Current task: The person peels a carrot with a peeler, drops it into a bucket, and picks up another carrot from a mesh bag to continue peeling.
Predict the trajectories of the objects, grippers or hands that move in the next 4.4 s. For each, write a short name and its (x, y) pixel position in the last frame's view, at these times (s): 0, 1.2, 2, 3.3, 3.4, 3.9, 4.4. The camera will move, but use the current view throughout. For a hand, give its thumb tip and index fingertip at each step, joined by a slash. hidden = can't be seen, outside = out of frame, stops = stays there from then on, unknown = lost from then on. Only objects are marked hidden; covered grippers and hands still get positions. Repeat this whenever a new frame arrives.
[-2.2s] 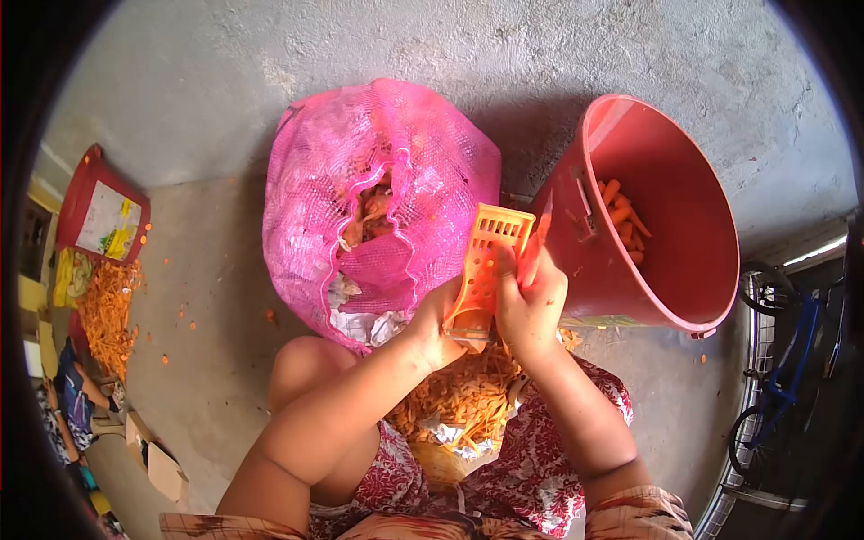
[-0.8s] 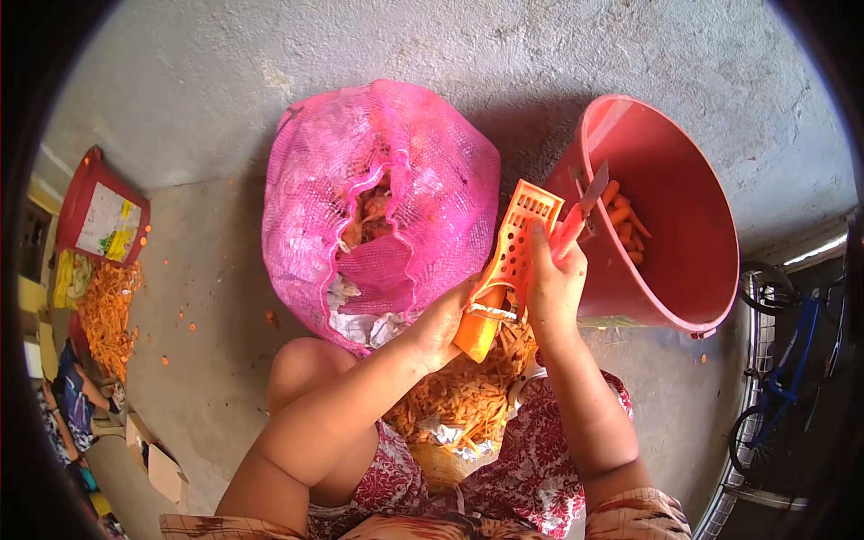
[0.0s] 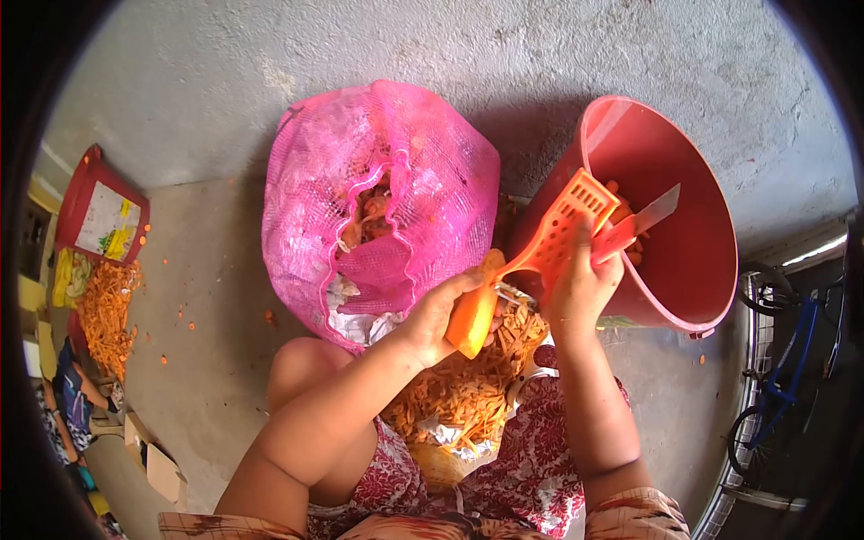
orange plastic peeler-grater: (558, 236) (501, 291) (481, 301) (505, 278) (495, 283) (469, 304) (461, 304)
red-handled knife: (635, 224) (498, 247) (466, 261) (501, 230) (493, 236) (481, 247) (479, 256)
long thick carrot: (475, 310) (444, 243) (442, 241) (436, 255) (432, 246) (429, 228) (428, 241)
left hand: (478, 275)/(493, 283) (460, 267)/(448, 242) (448, 266)/(439, 252) (454, 278)/(444, 265) (458, 268)/(447, 251) (424, 223)/(423, 210) (409, 206)/(410, 208)
right hand: (584, 216)/(576, 216) (498, 272)/(505, 273) (485, 287)/(498, 281) (511, 258)/(524, 263) (501, 262)/(513, 266) (467, 279)/(459, 284) (467, 277)/(471, 281)

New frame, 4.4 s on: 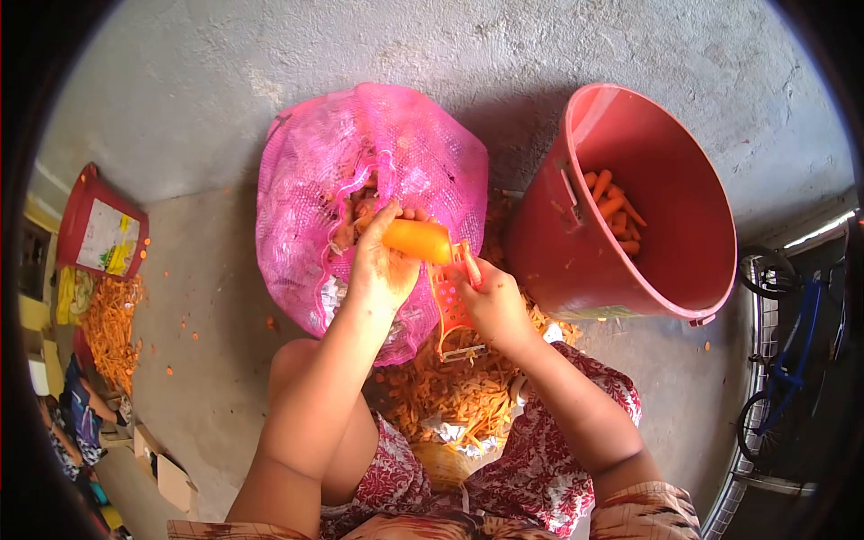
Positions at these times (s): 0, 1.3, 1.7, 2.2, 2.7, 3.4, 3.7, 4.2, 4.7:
orange plastic peeler-grater: (450, 300) (418, 317) (418, 321) (418, 319) (422, 315) (419, 318) (417, 319) (445, 376) (457, 376)
red-handled knife: (466, 251) (432, 277) (430, 281) (431, 274) (435, 278) (431, 318) (430, 333) (428, 356) (436, 354)
long thick carrot: (412, 239) (389, 252) (389, 255) (387, 251) (394, 254) (439, 309) (405, 257) (420, 290) (682, 242)
left hand: (391, 205)/(392, 207) (356, 228)/(365, 208) (360, 224)/(364, 236) (355, 226)/(362, 234) (371, 221)/(373, 201) (425, 265)/(421, 282) (373, 202)/(385, 228) (440, 248)/(436, 255) (728, 217)/(717, 177)
right hand: (454, 273)/(460, 276) (426, 306)/(433, 307) (427, 312)/(430, 311) (421, 298)/(420, 304) (431, 295)/(426, 297) (422, 303)/(420, 288) (418, 286)/(418, 292) (453, 370)/(452, 372) (448, 355)/(446, 349)

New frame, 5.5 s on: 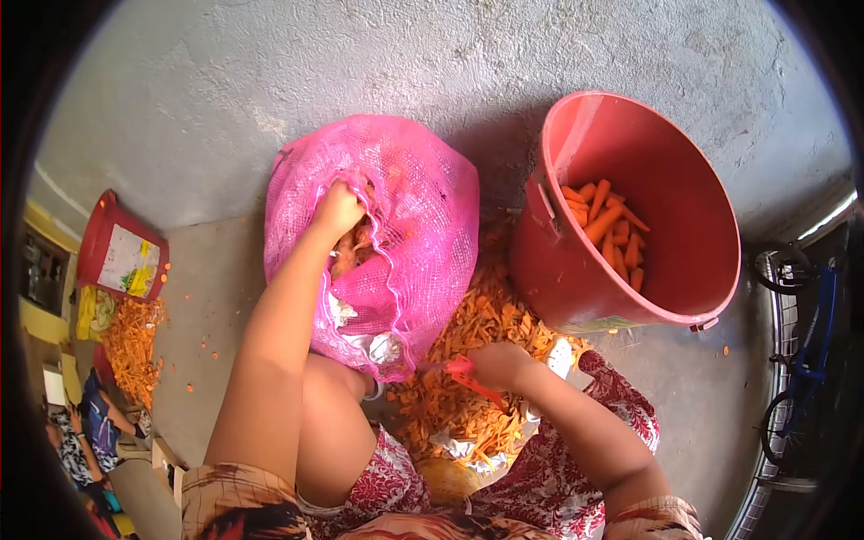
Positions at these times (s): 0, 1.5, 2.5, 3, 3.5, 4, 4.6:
orange plastic peeler-grater: (474, 383) (455, 281) (506, 247) (460, 295) (514, 246) (443, 301) (466, 284)
red-handled knife: (445, 366) (504, 232) (553, 212) (503, 244) (566, 213) (476, 267) (511, 239)
short stubby carrot: hidden (444, 335) (461, 345) (449, 344) (450, 349) (444, 351) (436, 334)
left hand: (358, 201)/(356, 194) (442, 289)/(473, 301) (453, 315)/(482, 327) (441, 302)/(473, 309) (449, 306)/(477, 323) (438, 302)/(466, 305) (427, 292)/(460, 295)
right hand: (477, 374)/(483, 373) (470, 258)/(474, 268) (531, 229)/(531, 228) (473, 269)/(472, 273) (529, 228)/(524, 231) (459, 290)/(466, 291) (475, 264)/(479, 275)

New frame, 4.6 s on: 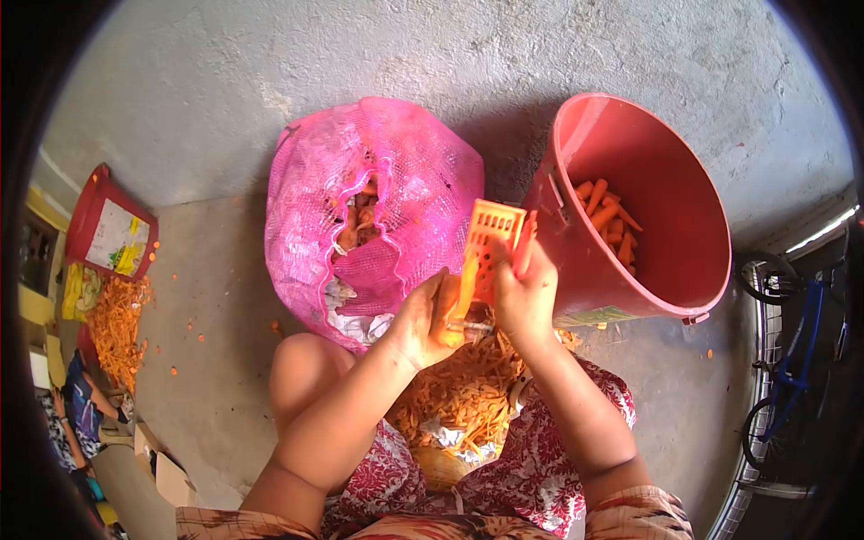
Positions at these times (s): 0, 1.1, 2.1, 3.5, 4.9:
orange plastic peeler-grater: (485, 261) (462, 279) (463, 275) (486, 253) (464, 271)
red-handled knife: (531, 220) (501, 244) (502, 235) (531, 218) (514, 227)
short stubby carrot: (448, 312) (449, 322) (449, 320) (456, 321) (447, 333)
right hand: (495, 242)/(497, 253) (473, 260)/(475, 263) (476, 254)/(476, 261) (503, 232)/(500, 237) (474, 249)/(469, 249)

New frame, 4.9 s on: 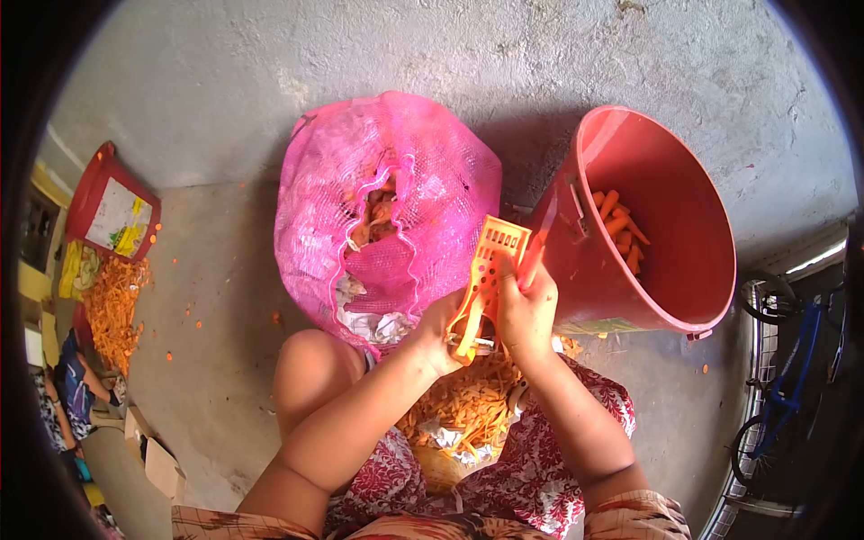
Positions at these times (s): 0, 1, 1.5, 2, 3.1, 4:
orange plastic peeler-grater: (489, 277) (484, 278) (512, 249) (509, 254) (518, 247) (525, 243)
red-handled knife: (541, 236) (529, 240) (564, 221) (560, 222) (566, 218) (580, 210)
short stubby carrot: (466, 337) (467, 340) (465, 323) (458, 311) (475, 325) (455, 304)
left hand: (470, 279)/(492, 296) (468, 272)/(493, 284) (454, 273)/(481, 288) (457, 277)/(476, 284) (476, 279)/(496, 290) (445, 265)/(476, 272)
right hand: (501, 256)/(495, 254) (497, 261)/(496, 261) (530, 232)/(524, 232) (527, 232)/(519, 240) (536, 228)/(528, 244) (544, 217)/(532, 222)

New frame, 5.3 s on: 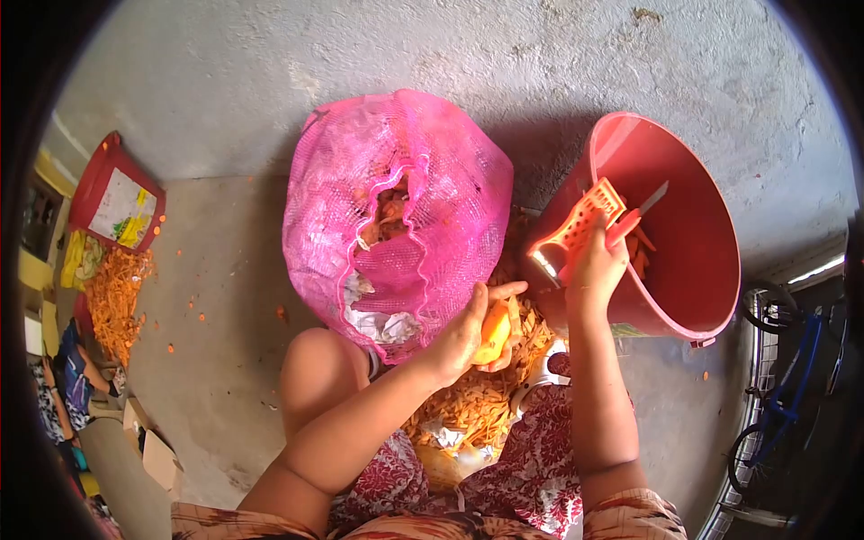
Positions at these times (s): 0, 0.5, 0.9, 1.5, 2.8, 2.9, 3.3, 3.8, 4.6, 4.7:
orange plastic peeler-grater: (574, 232) (533, 244) (525, 249) (498, 266) (512, 254) (511, 256) (520, 253) (534, 253) (523, 253) (524, 251)
red-handled knife: (637, 213) (592, 215) (583, 218) (551, 231) (566, 222) (563, 221) (576, 221) (590, 223) (582, 220) (579, 219)
short stubby carrot: (491, 332) (478, 298) (470, 300) (471, 303) (479, 283) (480, 286) (483, 282) (510, 314) (504, 304) (505, 303)
left hand: (472, 278)/(523, 290) (477, 272)/(485, 262) (464, 266)/(482, 270) (458, 264)/(491, 265) (499, 285)/(493, 271) (502, 289)/(498, 273) (493, 286)/(489, 270) (527, 333)/(524, 310) (513, 329)/(516, 297) (509, 326)/(512, 297)
right hand: (602, 212)/(588, 222) (554, 222)/(545, 230) (546, 224)/(535, 227) (512, 242)/(508, 239) (528, 234)/(517, 231) (527, 231)/(515, 231) (540, 227)/(527, 230) (555, 226)/(542, 230) (544, 226)/(531, 229) (543, 225)/(530, 229)

